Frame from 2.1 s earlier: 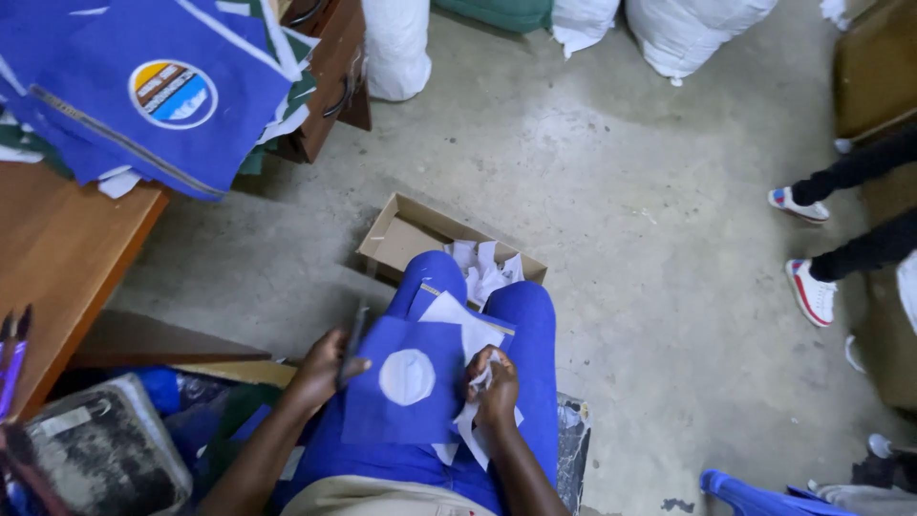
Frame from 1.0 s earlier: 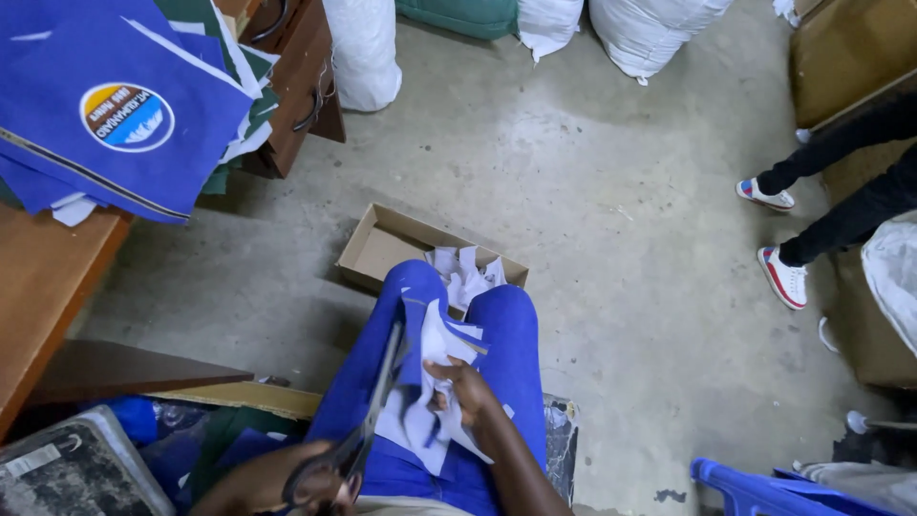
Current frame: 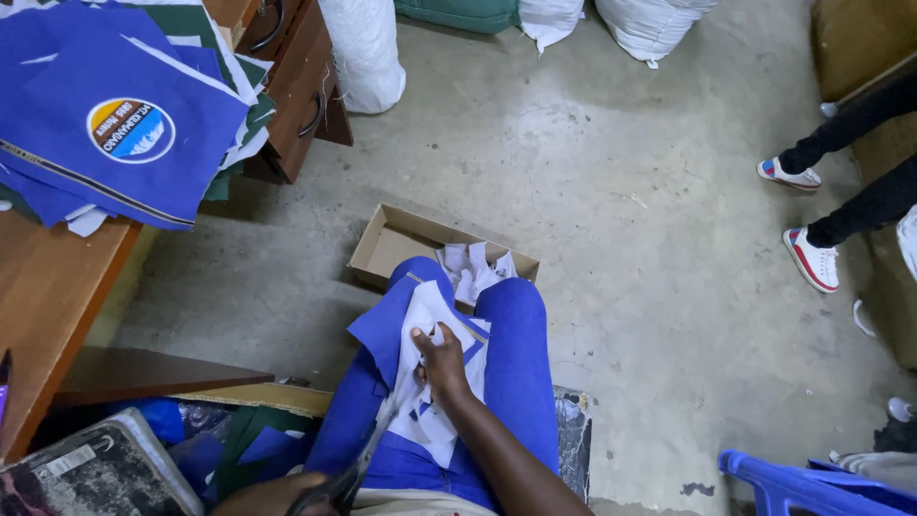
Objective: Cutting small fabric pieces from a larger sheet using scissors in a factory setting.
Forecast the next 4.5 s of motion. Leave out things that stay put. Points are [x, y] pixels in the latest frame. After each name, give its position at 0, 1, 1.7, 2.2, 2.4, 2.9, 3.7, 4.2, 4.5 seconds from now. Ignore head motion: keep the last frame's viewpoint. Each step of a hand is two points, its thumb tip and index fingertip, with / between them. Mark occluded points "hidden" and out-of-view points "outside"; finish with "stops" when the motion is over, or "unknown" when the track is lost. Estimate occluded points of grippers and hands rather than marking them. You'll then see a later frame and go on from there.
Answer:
black-handled scissors: [365, 456] [388, 398] [385, 383] [362, 396] [366, 407] [381, 429] [409, 397] [403, 392] [400, 387]
blue fabric panel with white backing: [415, 338] [410, 341] [398, 342] [389, 355] [392, 354] [391, 360] [405, 346] stops
left hand: [345, 500]/[343, 495] [400, 433]/[407, 444] [399, 414]/[405, 429] [365, 432]/[366, 457] [359, 455]/[351, 454] [381, 466]/[385, 465] [426, 441]/[437, 445] [421, 431]/[437, 431] [414, 421]/[431, 426]
right hand: [415, 329]/[440, 320] [403, 346]/[423, 324] [399, 349]/[403, 339] [413, 368]/[413, 363] [425, 362]/[420, 358] [403, 332]/[411, 348] [417, 332]/[430, 353] [410, 341]/[429, 361] [411, 347]/[430, 366]

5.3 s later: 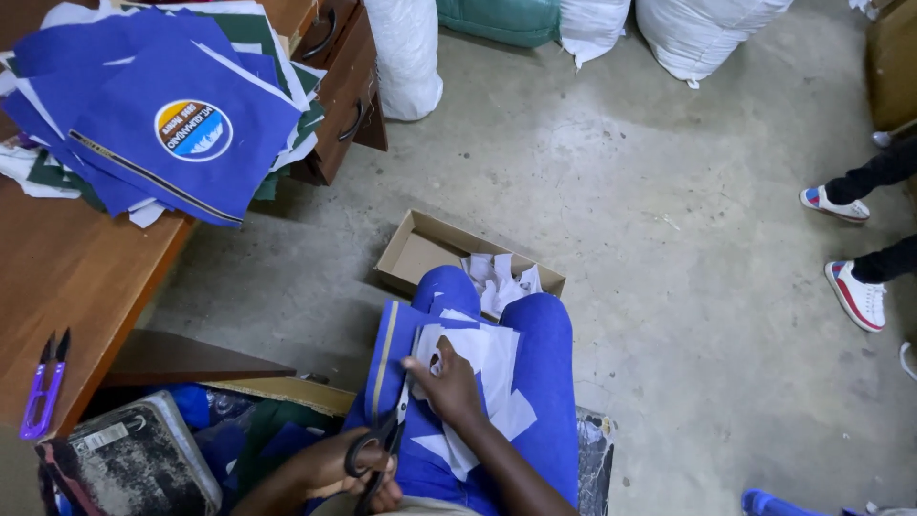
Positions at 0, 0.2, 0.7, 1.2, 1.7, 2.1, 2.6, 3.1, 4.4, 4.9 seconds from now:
black-handled scissors: [398, 416] [410, 413] [421, 402] [410, 405] [398, 420] [425, 412] [420, 407] stops
left hand: [395, 460]/[396, 476] [413, 459]/[418, 469] [431, 454]/[447, 453] [414, 447]/[428, 454] [385, 466]/[395, 480] [427, 463]/[447, 470] [429, 460]/[446, 463] [416, 447]/[429, 457] [417, 466]/[439, 469] [420, 457]/[433, 464]
right hand: [419, 357]/[432, 364] [421, 358]/[438, 374] [422, 357]/[443, 374] [421, 370]/[437, 387] [456, 382]/[439, 381] [426, 354]/[431, 367] [424, 351]/[429, 365] [434, 368]/[429, 362] [431, 361]/[425, 366] [432, 371]/[435, 381]

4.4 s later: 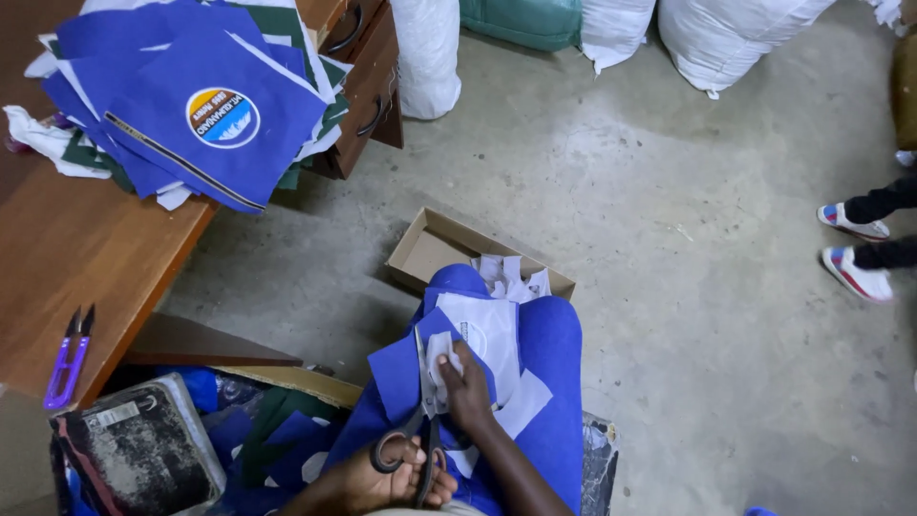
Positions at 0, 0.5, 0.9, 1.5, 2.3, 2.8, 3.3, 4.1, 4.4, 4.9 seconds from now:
black-handled scissors: [427, 406] [424, 404] [398, 424] [425, 409] [429, 408] [364, 344] [278, 399] [390, 419] [373, 462] [388, 434]
blue fabric panel with white backing: [427, 373] [428, 374] [425, 381] [435, 370] [440, 374] [443, 374] [309, 436] [298, 446] stops
blue fabric panel with white backing: [481, 330] [481, 330] [481, 330] [481, 330] [481, 330] [481, 330] [476, 347] [449, 354] [455, 354] [464, 354]
left hand: [421, 458]/[443, 462] [425, 449]/[437, 457] [376, 470]/[388, 475] [416, 459]/[438, 463] [438, 442]/[447, 453] [391, 368]/[367, 359] [274, 421]/[270, 420] [372, 475]/[381, 469] [330, 491]/[339, 472] [380, 479]/[378, 464]
right hand: [440, 355]/[434, 359] [441, 365]/[443, 374] [452, 384]/[445, 372] [433, 357]/[437, 360] [435, 367]/[439, 374] [467, 369]/[467, 366] [465, 356]/[494, 340] [439, 357]/[437, 358] [437, 352]/[439, 343] [444, 341]/[464, 325]

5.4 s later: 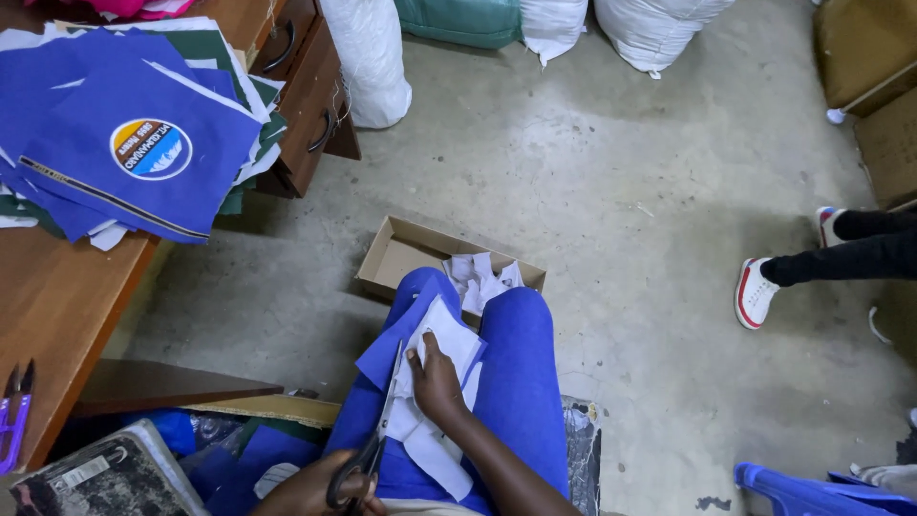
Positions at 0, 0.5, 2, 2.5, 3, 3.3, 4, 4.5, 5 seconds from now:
black-handled scissors: [378, 434] [386, 422] [366, 418] [385, 418] [403, 418] [400, 416] [395, 421] [381, 428] [383, 421]
blue fabric panel with white backing: [421, 355] [416, 362] [394, 372] [407, 374] [402, 375] stops
left hand: [380, 477]/[377, 481] [396, 462]/[393, 467] [370, 459]/[362, 479] unknown
right hand: [409, 348]/[424, 333] [401, 359]/[419, 339] [413, 385]/[401, 371] [423, 361]/[417, 363] [400, 369]/[401, 352] [401, 368]/[399, 357] [405, 372]/[420, 386] [407, 369]/[408, 377] [404, 373]/[418, 388]

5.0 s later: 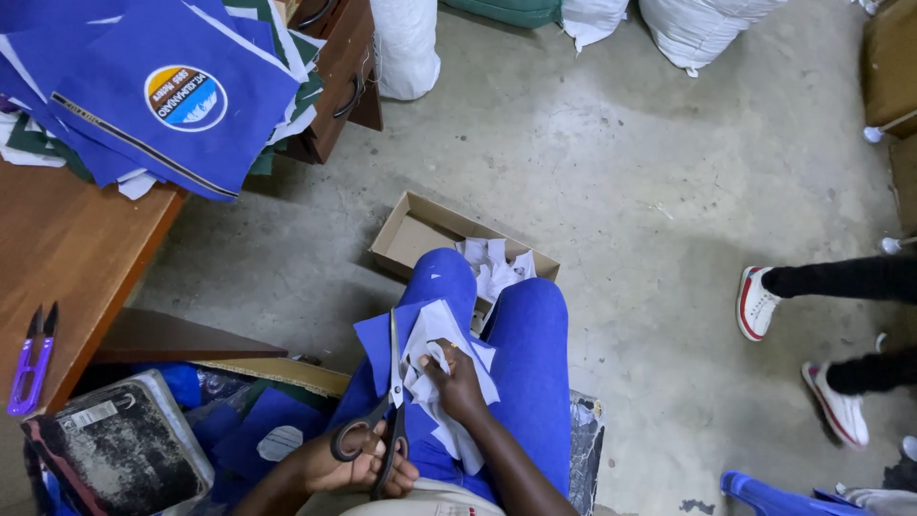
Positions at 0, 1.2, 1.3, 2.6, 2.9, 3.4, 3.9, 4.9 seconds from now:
black-handled scissors: [396, 397] [396, 390] [397, 391] [419, 394] [390, 419] [403, 410] [397, 412] [412, 389]
blue fabric panel with white backing: [415, 354] [411, 359] [410, 359] [428, 363] [423, 370] [424, 372] [420, 375] [416, 346]
left hand: [386, 422]/[406, 453] [387, 421]/[404, 444] [390, 428]/[401, 448] [412, 444]/[432, 449] [372, 454]/[366, 451] [391, 452]/[394, 465] [382, 458]/[380, 480] [407, 444]/[427, 444]
right hand: [422, 352]/[434, 369] [421, 363]/[416, 355] [426, 367]/[418, 356] [433, 354]/[443, 335] [438, 366]/[430, 347] [439, 368]/[437, 352] [457, 373]/[452, 360] [443, 331]/[436, 333]

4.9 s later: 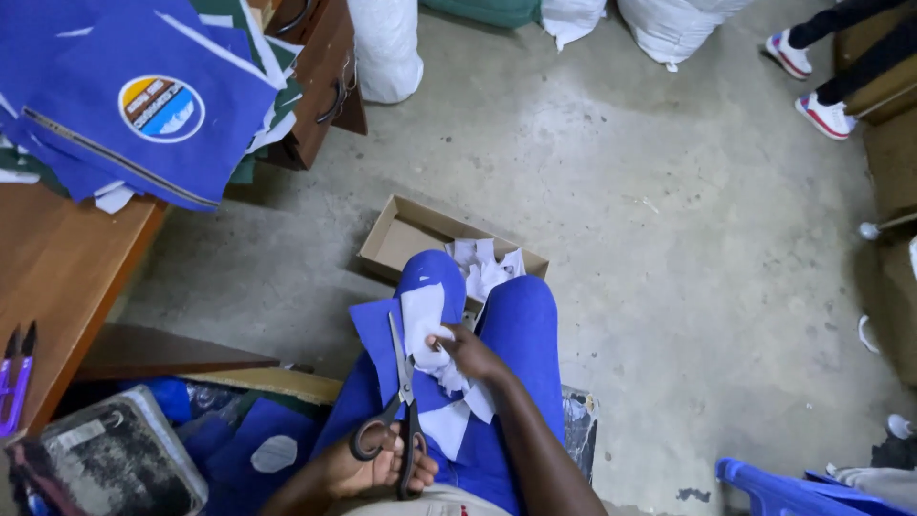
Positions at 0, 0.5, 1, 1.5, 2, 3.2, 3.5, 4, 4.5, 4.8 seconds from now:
left hand: [403, 449]/[422, 449] [411, 429]/[424, 436] [402, 429]/[415, 440] [392, 450]/[398, 465] [427, 445]/[439, 447] [432, 435]/[440, 443] [430, 429]/[436, 436] [415, 430]/[440, 438] [399, 423]/[423, 434] [392, 416]/[412, 426]
right hand: [434, 335]/[427, 338] [425, 352]/[430, 365] [423, 365]/[434, 374] [446, 348]/[441, 333] [426, 348]/[422, 346] [421, 345]/[425, 359] [419, 349]/[420, 361] [419, 360]/[433, 374] [419, 377]/[420, 379] [415, 392]/[419, 389]

